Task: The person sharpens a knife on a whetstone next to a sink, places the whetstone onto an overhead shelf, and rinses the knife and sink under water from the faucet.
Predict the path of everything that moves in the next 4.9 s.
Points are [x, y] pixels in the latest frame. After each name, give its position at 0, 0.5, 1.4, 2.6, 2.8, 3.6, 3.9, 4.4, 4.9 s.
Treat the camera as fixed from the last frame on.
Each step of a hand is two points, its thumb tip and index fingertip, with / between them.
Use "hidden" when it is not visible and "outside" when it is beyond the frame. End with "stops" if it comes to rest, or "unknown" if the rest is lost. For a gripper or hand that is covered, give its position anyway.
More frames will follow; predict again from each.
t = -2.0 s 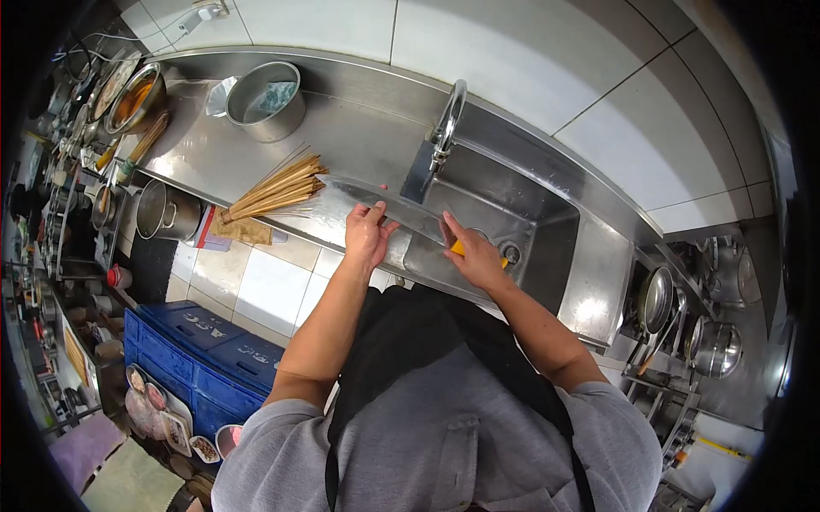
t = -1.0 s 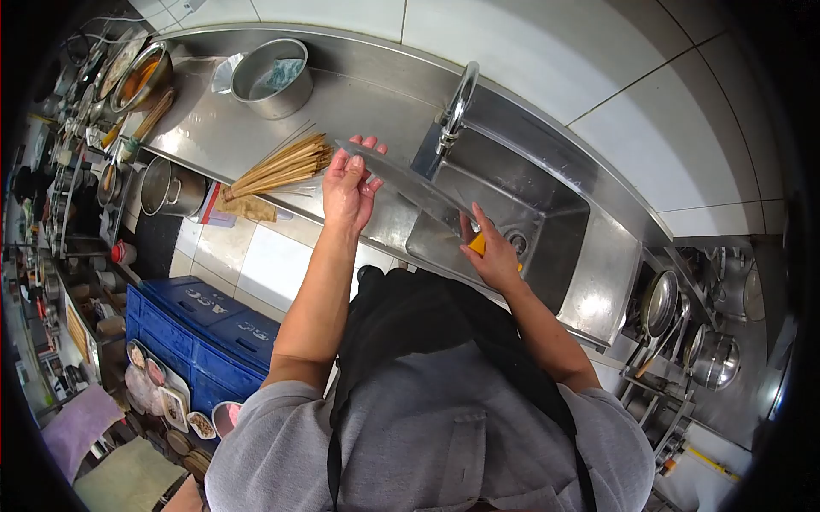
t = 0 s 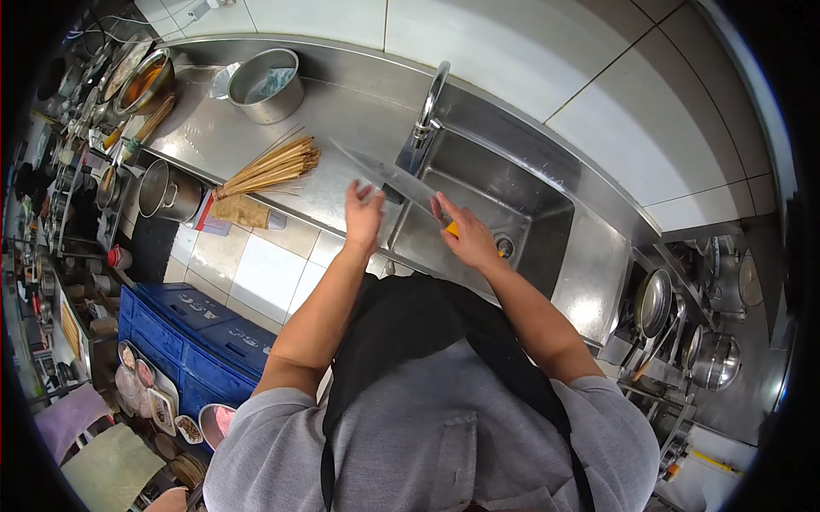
large knife with yellow handle: [418, 193] [442, 210] [443, 234] [443, 219] [441, 251] [436, 225] [433, 213] [427, 201] [427, 194]
left hand: [383, 191]/[367, 174] [425, 203]/[407, 178] [431, 224]/[411, 189] [430, 212]/[418, 179] [426, 236]/[414, 199] [424, 221]/[413, 181] [417, 207]/[406, 172] [408, 195]/[399, 164] [409, 187]/[399, 157]
right hand: [442, 234]/[442, 193] [464, 245]/[461, 220] [466, 271]/[461, 247] [456, 261]/[458, 238] [457, 283]/[457, 259] [453, 268]/[453, 244] [447, 253]/[445, 231] [439, 234]/[437, 213] [439, 228]/[437, 209]

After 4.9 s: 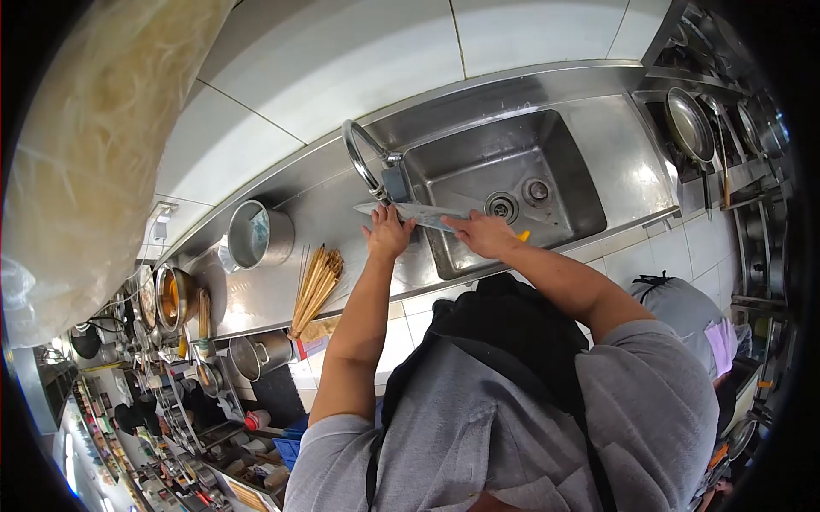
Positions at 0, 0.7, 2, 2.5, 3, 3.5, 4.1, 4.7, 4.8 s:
large knife with yellow handle: [433, 218] [434, 230] [442, 243] [424, 239] [410, 242] [398, 240] [466, 226] [439, 200] [436, 201]
left hand: [416, 224]/[391, 207] [420, 238]/[393, 217] [442, 255]/[412, 234] [425, 248]/[394, 231] [421, 255]/[390, 237] [407, 248]/[380, 236] [467, 249]/[442, 224] [432, 213]/[408, 192] [432, 213]/[406, 193]
right hand: [462, 238]/[449, 223] [463, 250]/[449, 233] [474, 258]/[459, 242] [453, 252]/[438, 237] [438, 250]/[424, 238] [423, 243]/[410, 234] [504, 253]/[490, 235] [469, 227]/[459, 208] [470, 228]/[459, 209]

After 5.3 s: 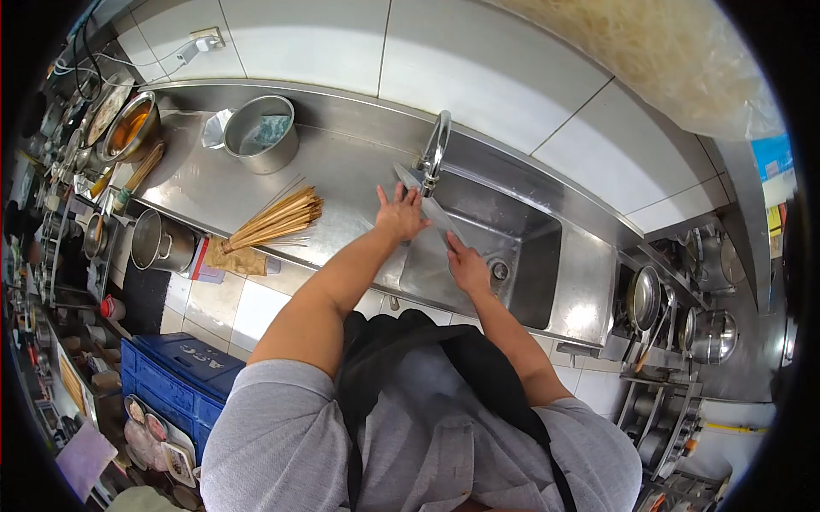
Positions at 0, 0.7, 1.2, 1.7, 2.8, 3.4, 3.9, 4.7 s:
large knife with yellow handle: [439, 220] [426, 206] [423, 200] [424, 216] [408, 187] [398, 182] [463, 273] [448, 242]
left hand: [429, 226]/[418, 197] [415, 213]/[403, 185] [416, 208]/[400, 180] [430, 241]/[417, 210] [419, 211]/[402, 185] [409, 202]/[396, 182] [485, 267]/[468, 269] [466, 226]/[464, 203]
right hand: [451, 258]/[451, 237] [442, 241]/[440, 221] [441, 232]/[437, 211] [439, 248]/[436, 225] [420, 213]/[423, 198] [414, 207]/[414, 188] [490, 292]/[485, 293] [461, 259]/[466, 266]

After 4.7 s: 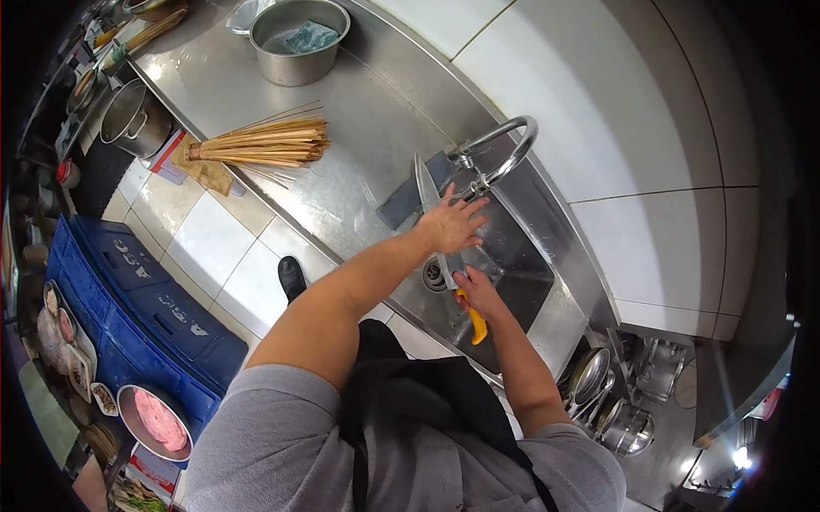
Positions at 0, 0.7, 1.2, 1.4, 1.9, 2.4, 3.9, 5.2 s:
large knife with yellow handle: [447, 252] [437, 286] [436, 262] [440, 254] [445, 209] [450, 177] [422, 199] [408, 179]
right hand: [454, 276]/[455, 286] [448, 319]/[448, 325] [445, 295]/[445, 303] [447, 277]/[448, 285] [454, 234]/[459, 242] [457, 204]/[472, 210] [423, 228]/[435, 233] [419, 221]/[422, 193]

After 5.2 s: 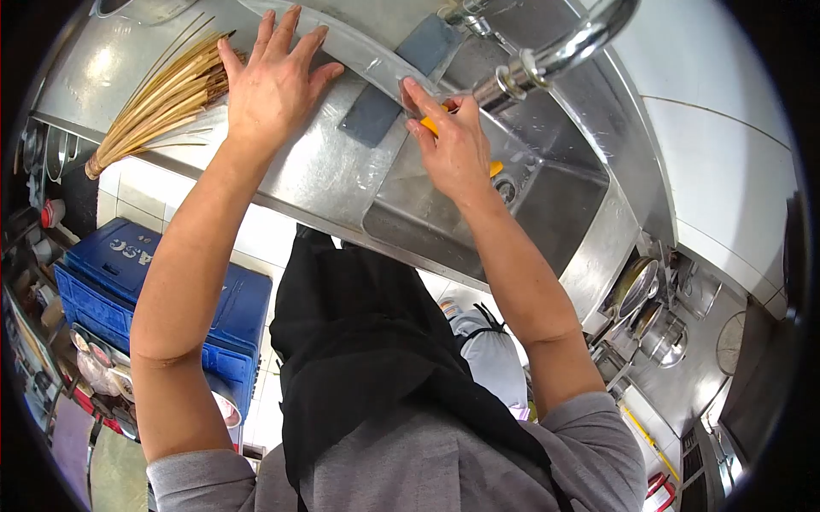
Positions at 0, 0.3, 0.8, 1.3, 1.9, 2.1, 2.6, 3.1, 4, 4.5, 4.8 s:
large knife with yellow handle: [378, 67] [384, 67] [436, 204] [387, 57] [385, 45] [385, 58] [428, 163] [470, 202] [394, 50] [391, 50] [387, 64]
left hand: [331, 64]/[321, 25] [324, 64]/[315, 26] [398, 205]/[400, 157] [374, 151]/[339, 130] [377, 150]/[341, 133] [375, 149]/[339, 134] [375, 148]/[340, 135] [375, 150]/[339, 133] [375, 147]/[342, 125] stops
right hand: [412, 128]/[408, 84] [420, 128]/[419, 88] [459, 270]/[469, 230] [415, 110]/[423, 73] [404, 86]/[413, 54] [407, 102]/[417, 70] [443, 226]/[457, 189] [475, 275]/[494, 240] [409, 71]/[420, 43] [406, 77]/[416, 48] [407, 118]/[419, 83]

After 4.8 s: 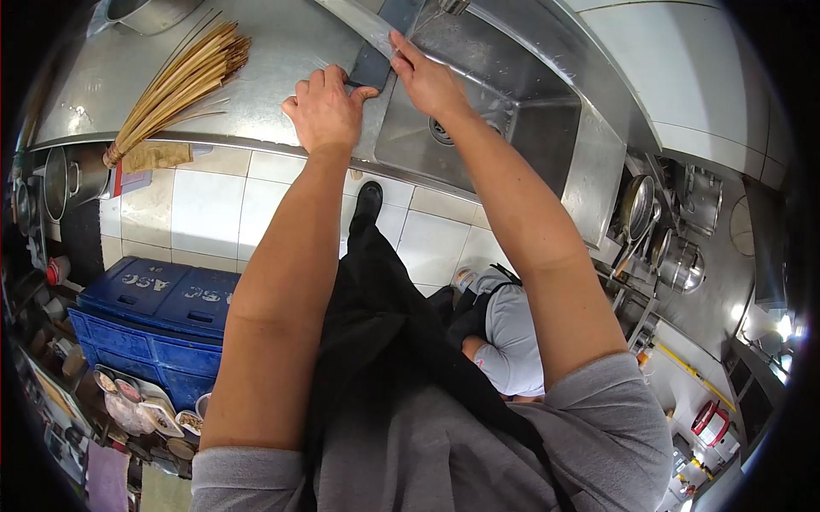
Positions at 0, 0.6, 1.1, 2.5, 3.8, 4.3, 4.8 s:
large knife with yellow handle: [369, 26] [433, 130] [515, 174] [434, 114] [354, 1] outside [395, 67]
right hand: [393, 61]/[396, 36] [459, 180]/[463, 147] [512, 236]/[511, 212] [465, 158]/[455, 125] [390, 32]/[381, 7] [393, 28]/[391, 10] [425, 110]/[422, 80]

